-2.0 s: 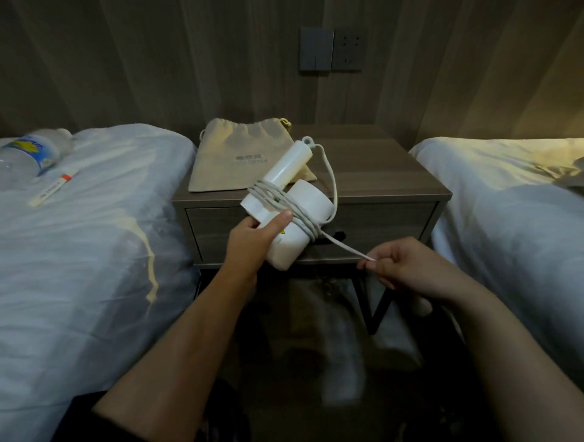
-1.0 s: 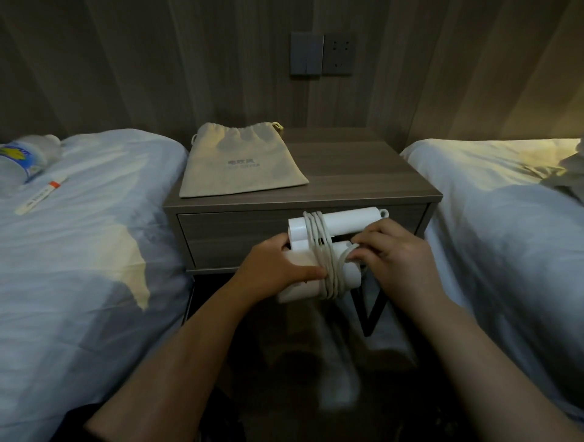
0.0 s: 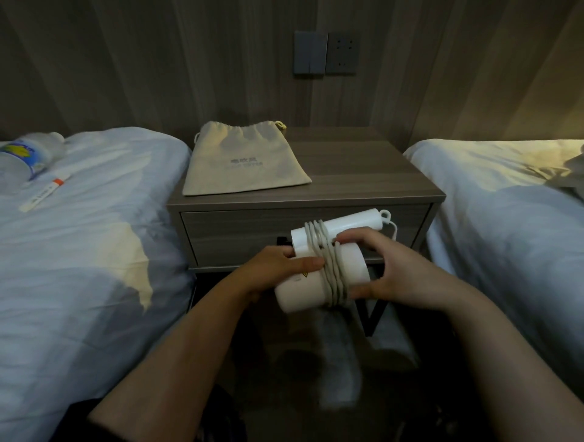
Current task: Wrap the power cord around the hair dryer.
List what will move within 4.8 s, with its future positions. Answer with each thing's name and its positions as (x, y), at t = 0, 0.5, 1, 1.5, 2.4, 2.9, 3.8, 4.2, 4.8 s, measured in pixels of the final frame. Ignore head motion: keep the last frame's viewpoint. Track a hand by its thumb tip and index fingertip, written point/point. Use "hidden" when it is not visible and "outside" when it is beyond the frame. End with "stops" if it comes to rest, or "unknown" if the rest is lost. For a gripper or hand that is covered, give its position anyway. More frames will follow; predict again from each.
white hair dryer with cord: (327, 262) (328, 271) (332, 293) (334, 255) (325, 249) (323, 237) (333, 243) (331, 245) (329, 249)
left hand: (320, 259)/(318, 260) (330, 274)/(327, 261) (328, 305)/(329, 276) (342, 279)/(304, 201) (303, 240)/(297, 234) (303, 234)/(294, 231) (315, 238)/(298, 230) (310, 236)/(301, 234) (310, 238)/(303, 240)
right hand: (346, 291)/(334, 237) (345, 293)/(329, 253) (354, 286)/(351, 268) (358, 249)/(360, 246) (391, 216)/(403, 212) (357, 264)/(366, 282) (349, 259)/(365, 264) (340, 259)/(342, 235) (337, 286)/(334, 225)

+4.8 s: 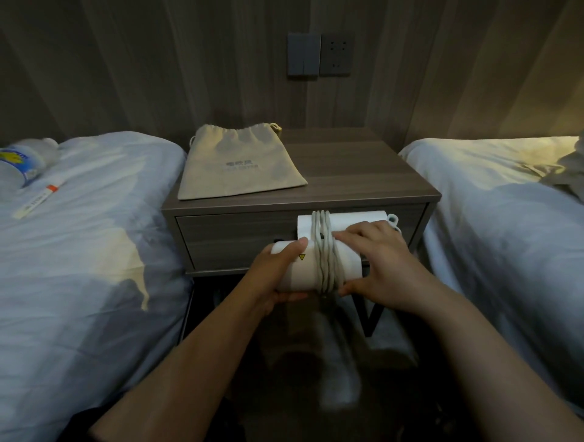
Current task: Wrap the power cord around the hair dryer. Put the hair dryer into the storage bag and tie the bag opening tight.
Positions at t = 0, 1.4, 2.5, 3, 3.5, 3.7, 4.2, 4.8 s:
white hair dryer with cord: (326, 251) (337, 262) (337, 122) (348, 125) (346, 124) (345, 123) (362, 114) (319, 172)
beige drawstring storage bag: (239, 164) (239, 164) (238, 158) (265, 153) (268, 149) (269, 151) (254, 150) (233, 140)
left hand: (306, 240)/(299, 242) (340, 269)/(300, 225) (305, 169)/(284, 155) (231, 169)/(231, 174) (316, 178)/(311, 188) (293, 171)/(284, 186) (283, 186)/(274, 174) (275, 148)/(279, 153)
right hand: (334, 288)/(330, 227) (350, 265)/(360, 265) (348, 120)/(349, 130) (363, 124)/(365, 138) (360, 128)/(363, 134) (360, 127)/(361, 131) (378, 118)/(372, 122) (341, 168)/(332, 174)

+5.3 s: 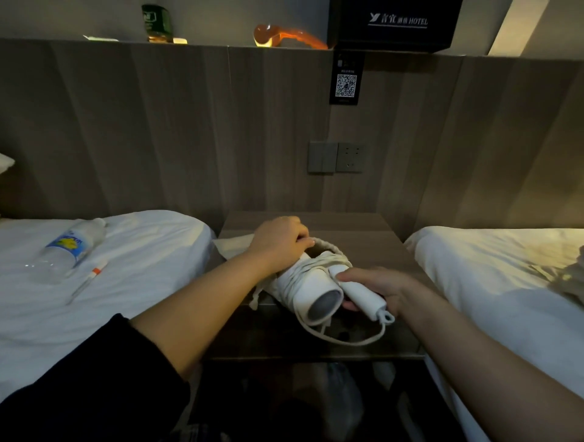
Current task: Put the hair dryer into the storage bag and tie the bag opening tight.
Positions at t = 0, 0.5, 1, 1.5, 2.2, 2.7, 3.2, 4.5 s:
white hair dryer with cord: (321, 285) (332, 275) (330, 277) (317, 285) (326, 273) (322, 269) (324, 272) hidden
beige drawstring storage bag: (269, 255) (289, 251) (284, 256) (281, 254) (298, 251) (298, 250) (301, 250) (308, 217)
left hand: (315, 234)/(306, 242) (288, 281)/(281, 269) (298, 302)/(285, 305) (322, 249)/(318, 249) (315, 251)/(313, 235) (290, 271)/(280, 282) (293, 277)/(278, 295) (258, 137)/(266, 155)
right hand: (334, 279)/(337, 284) (343, 274)/(341, 281) (341, 275)/(336, 275) (330, 274)/(325, 278) (337, 260)/(328, 260) (340, 255)/(333, 262) (356, 269)/(355, 268) (367, 157)/(386, 170)

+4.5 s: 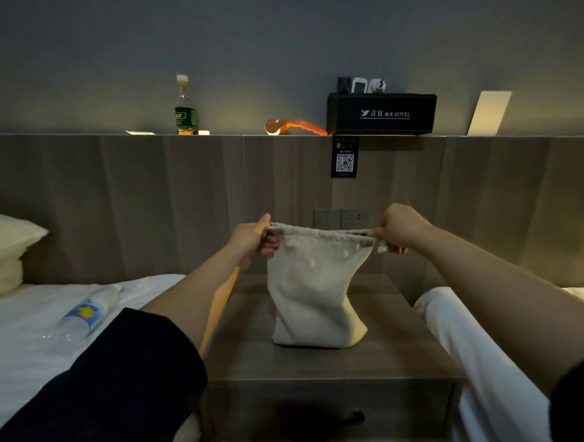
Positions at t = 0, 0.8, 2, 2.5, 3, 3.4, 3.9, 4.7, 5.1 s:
beige drawstring storage bag: (316, 287) (316, 292) (313, 300) (323, 285) (324, 295) (321, 310) (328, 321) (306, 329) (312, 327)
left hand: (269, 215)/(276, 231) (262, 204)/(278, 210) (284, 243)/(292, 244) (288, 219)/(295, 227) (270, 208)/(282, 213) (267, 225)/(277, 229) (314, 274)/(312, 269) (290, 276)/(293, 297) (307, 307)/(296, 288)
right hand: (368, 231)/(385, 243) (324, 221)/(329, 198) (345, 243)/(358, 259) (379, 212)/(377, 229) (384, 222)/(376, 235) (313, 247)/(314, 248) (324, 252)/(331, 245) (316, 310)/(314, 290) (324, 282)/(321, 295)

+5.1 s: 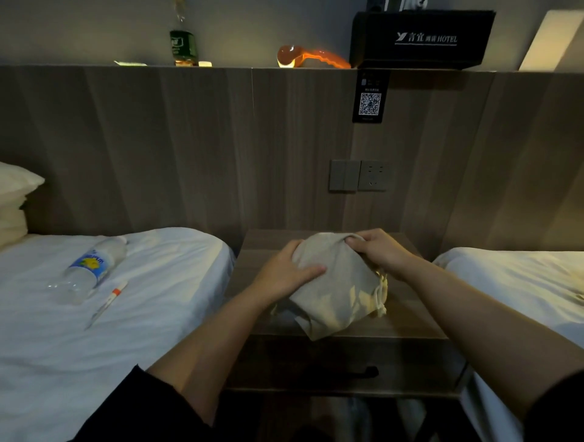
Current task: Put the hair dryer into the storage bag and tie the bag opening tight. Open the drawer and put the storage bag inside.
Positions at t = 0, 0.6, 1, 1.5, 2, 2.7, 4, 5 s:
beige drawstring storage bag: (330, 284) (337, 293) (359, 321) (418, 386) (422, 392) (424, 356) (335, 390) (328, 401)
wooden drawer with black handle: (345, 366) (345, 366) (345, 366) (345, 366) (352, 377) (354, 424) outside outside
left hand: (326, 263)/(313, 244) (325, 282)/(316, 262) (339, 297)/(338, 276) (330, 343)/(333, 352) (327, 400)/(326, 378) (313, 341)/(320, 361) (301, 370)/(303, 380) outside
right hand: (345, 237)/(340, 251) (337, 283)/(331, 242) (359, 296)/(356, 280) (427, 349)/(426, 334) (434, 355)/(435, 343) (447, 322)/(449, 311) (364, 390)/(371, 389) outside

